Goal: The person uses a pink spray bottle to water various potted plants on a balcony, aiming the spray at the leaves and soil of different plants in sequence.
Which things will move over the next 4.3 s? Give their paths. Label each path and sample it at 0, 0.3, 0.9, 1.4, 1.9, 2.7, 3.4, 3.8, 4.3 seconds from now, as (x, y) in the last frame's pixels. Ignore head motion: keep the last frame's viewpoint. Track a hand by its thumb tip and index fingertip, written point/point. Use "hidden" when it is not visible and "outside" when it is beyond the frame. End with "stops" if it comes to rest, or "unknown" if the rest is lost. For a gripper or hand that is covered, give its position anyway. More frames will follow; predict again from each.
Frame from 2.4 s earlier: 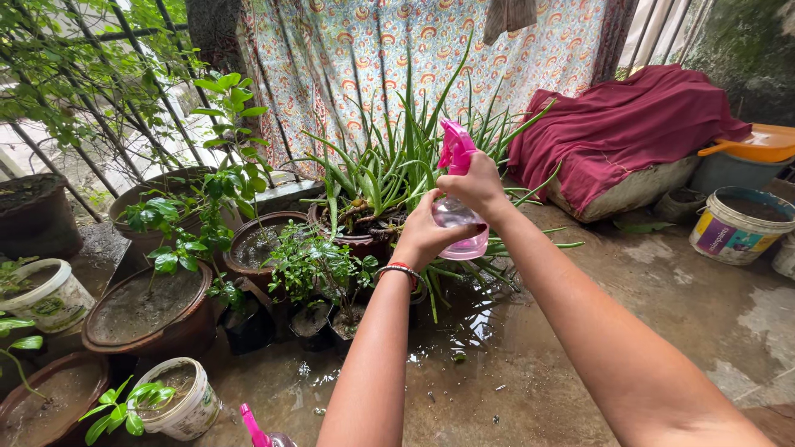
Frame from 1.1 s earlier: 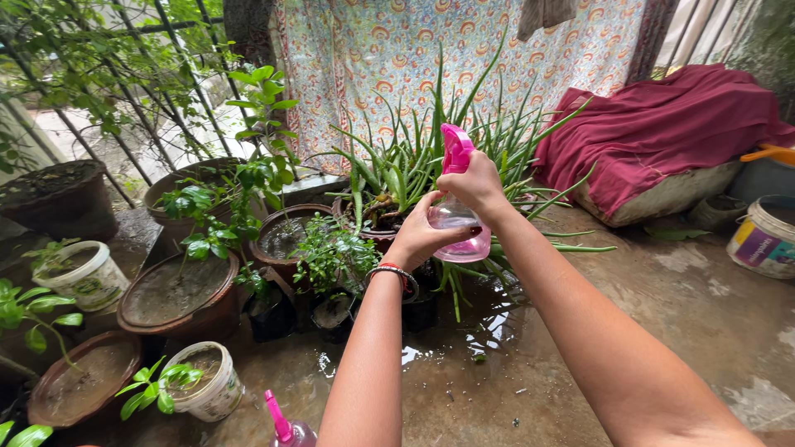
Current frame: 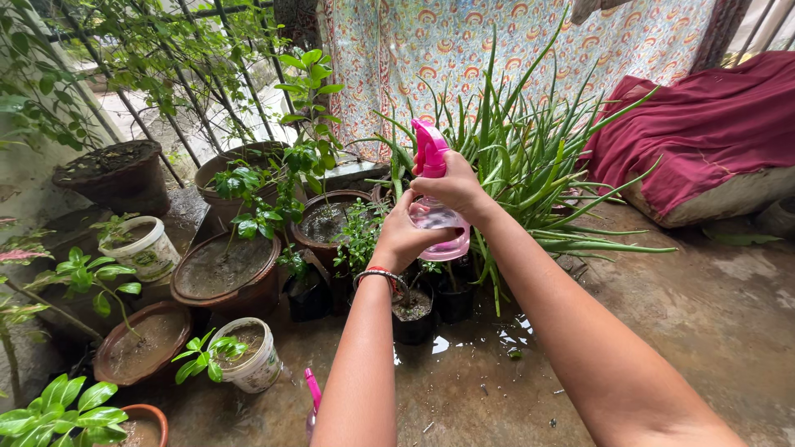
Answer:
pink trigger spray bottle: (436, 195) (428, 199) (403, 203) (401, 207) (430, 200) (490, 183) (525, 183) (487, 189) (416, 208)
left hand: (454, 233)/(434, 194) (447, 237)/(426, 197) (424, 242)/(396, 204) (422, 244)/(402, 206) (447, 238)/(432, 202) (505, 221)/(494, 183) (540, 218)/(519, 179) (504, 226)/(485, 190) (437, 244)/(413, 210)
right hand: (414, 185)/(416, 165) (410, 190)/(408, 165) (383, 194)/(391, 175) (383, 197)/(386, 186) (414, 190)/(420, 185) (472, 168)/(479, 158) (508, 165)/(515, 156) (470, 173)/(476, 163) (399, 196)/(404, 184)

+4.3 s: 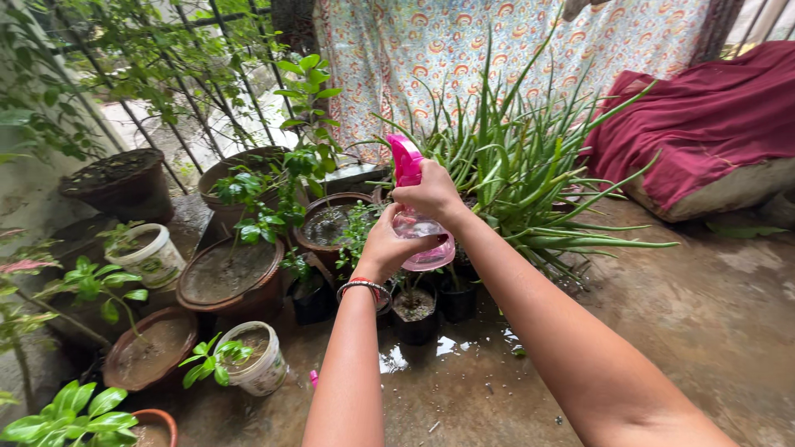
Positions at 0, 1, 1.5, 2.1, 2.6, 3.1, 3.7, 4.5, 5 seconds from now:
pink trigger spray bottle: (415, 206) (362, 179) (372, 162) (374, 181) (363, 193) (338, 241) (316, 265) (326, 249) (345, 241)
left hand: (437, 242)/(412, 208) (391, 226)/(351, 176) (402, 211)/(364, 160) (399, 225)/(371, 181) (384, 234)/(362, 193) (362, 267)/(360, 238) (339, 286)/(343, 268) (346, 274)/(339, 251) (363, 268)/(353, 242)
right hand: (398, 194)/(403, 182) (346, 171)/(351, 148) (358, 151)/(363, 126) (356, 169)/(364, 149) (345, 181)/(355, 165) (316, 234)/(323, 216) (297, 258)/(307, 249) (308, 240)/(315, 228) (328, 230)/(337, 217)

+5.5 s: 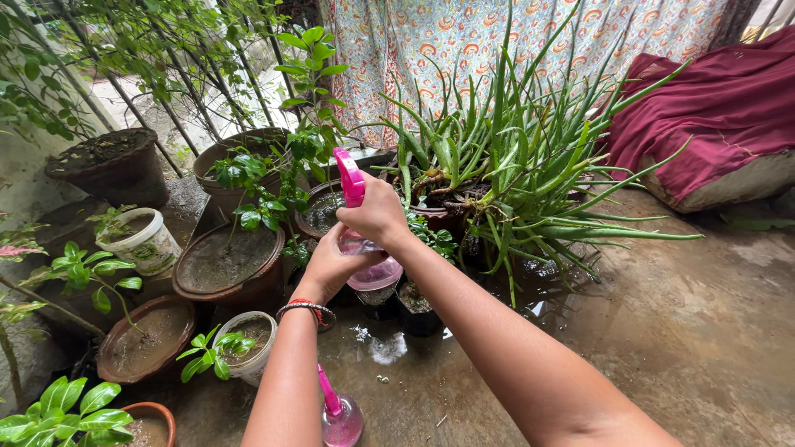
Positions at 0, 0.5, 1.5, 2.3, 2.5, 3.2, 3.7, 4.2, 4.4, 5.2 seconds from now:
pink trigger spray bottle: (363, 221) (376, 252) (341, 260) (356, 231) (383, 219) (475, 185) (483, 193) (485, 192) (490, 189) (538, 185)
left hand: (382, 257)/(369, 223) (395, 275)/(394, 257) (367, 291)/(361, 263) (382, 266)/(366, 226) (408, 258)/(389, 218) (506, 228)/(471, 185) (508, 236)/(475, 197) (511, 235)/(478, 194) (513, 232)/(485, 192) (560, 228)/(526, 185)
right hand: (344, 210)/(352, 195) (360, 243)/(365, 230) (319, 258)/(317, 227) (336, 224)/(338, 194) (362, 211)/(365, 178) (457, 170)/(462, 160) (466, 177)/(471, 166) (468, 177)/(476, 167) (473, 172)/(480, 159) (524, 167)/(533, 158)

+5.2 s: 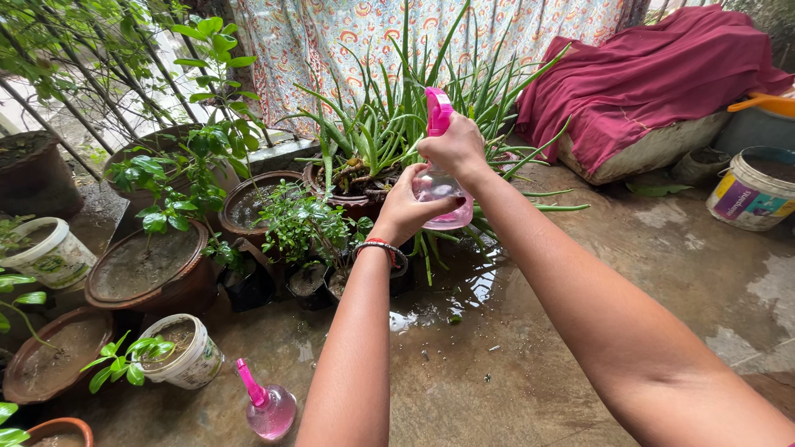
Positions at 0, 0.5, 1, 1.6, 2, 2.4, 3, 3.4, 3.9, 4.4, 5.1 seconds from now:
pink trigger spray bottle: (440, 164) (426, 169) (371, 201) (348, 260) (348, 262) (342, 265) (338, 267) (352, 257) (360, 232) (303, 227) (155, 245)
left hand: (458, 203)/(431, 165) (439, 203)/(417, 175) (393, 232)/(381, 202) (376, 282)/(371, 254) (375, 285)/(372, 259) (368, 288)/(368, 267) (360, 288)/(365, 274) (377, 281)/(378, 262) (384, 260)/(375, 234) (331, 263)/(316, 223) (191, 284)/(163, 240)
right hand: (426, 148)/(435, 139) (412, 154)/(419, 150) (355, 186)/(359, 175) (329, 251)/(332, 235) (329, 254)/(333, 233) (322, 258)/(325, 237) (319, 259)/(321, 242) (334, 247)/(340, 233) (342, 221)/(348, 212) (283, 216)/(290, 198) (132, 240)/(133, 207)

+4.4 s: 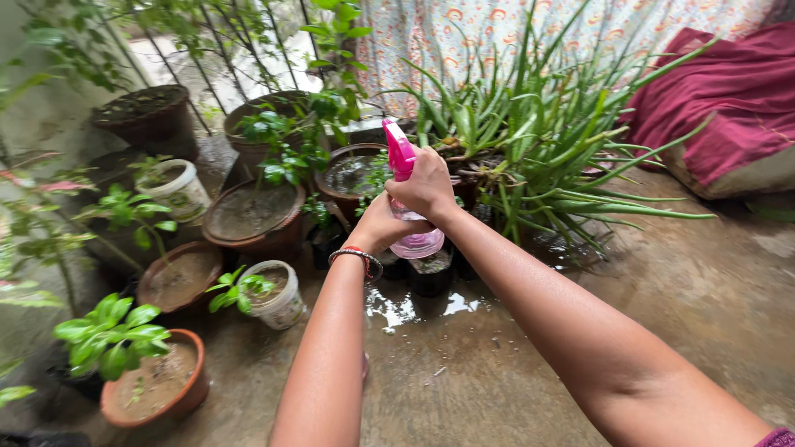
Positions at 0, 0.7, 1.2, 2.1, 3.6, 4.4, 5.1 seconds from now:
pink trigger spray bottle: (407, 192) (289, 187) (249, 195) (268, 190) (217, 324) (180, 297) outside
left hand: (431, 229)/(418, 191) (318, 224)/(294, 184) (278, 230)/(253, 193) (305, 214)/(277, 185) (248, 338)/(249, 322) (218, 321)/(205, 291) (55, 342)/(20, 289)
right hand: (391, 179)/(400, 164) (272, 181)/(275, 152) (223, 186)/(225, 162) (244, 182)/(246, 160) (194, 326)/(199, 308) (146, 300)/(151, 283) outside

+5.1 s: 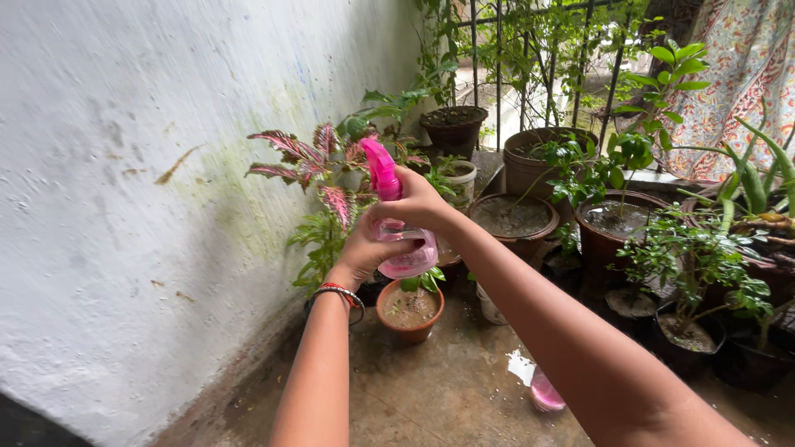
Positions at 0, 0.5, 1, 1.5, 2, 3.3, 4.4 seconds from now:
pink trigger spray bottle: (396, 211) (367, 213) (357, 218) (349, 212) (377, 198) (474, 204) (494, 204)
left hand: (413, 247)/(402, 209) (388, 250)/(369, 207) (378, 251)/(361, 209) (373, 246)/(350, 204) (402, 232)/(382, 192) (492, 241)/(479, 205) (510, 239)/(497, 207)
right hand: (374, 211)/(376, 185) (346, 208)/(354, 189) (334, 216)/(344, 195) (325, 213)/(334, 191) (358, 197)/(365, 176) (460, 199)/(462, 181) (481, 197)/(485, 177)

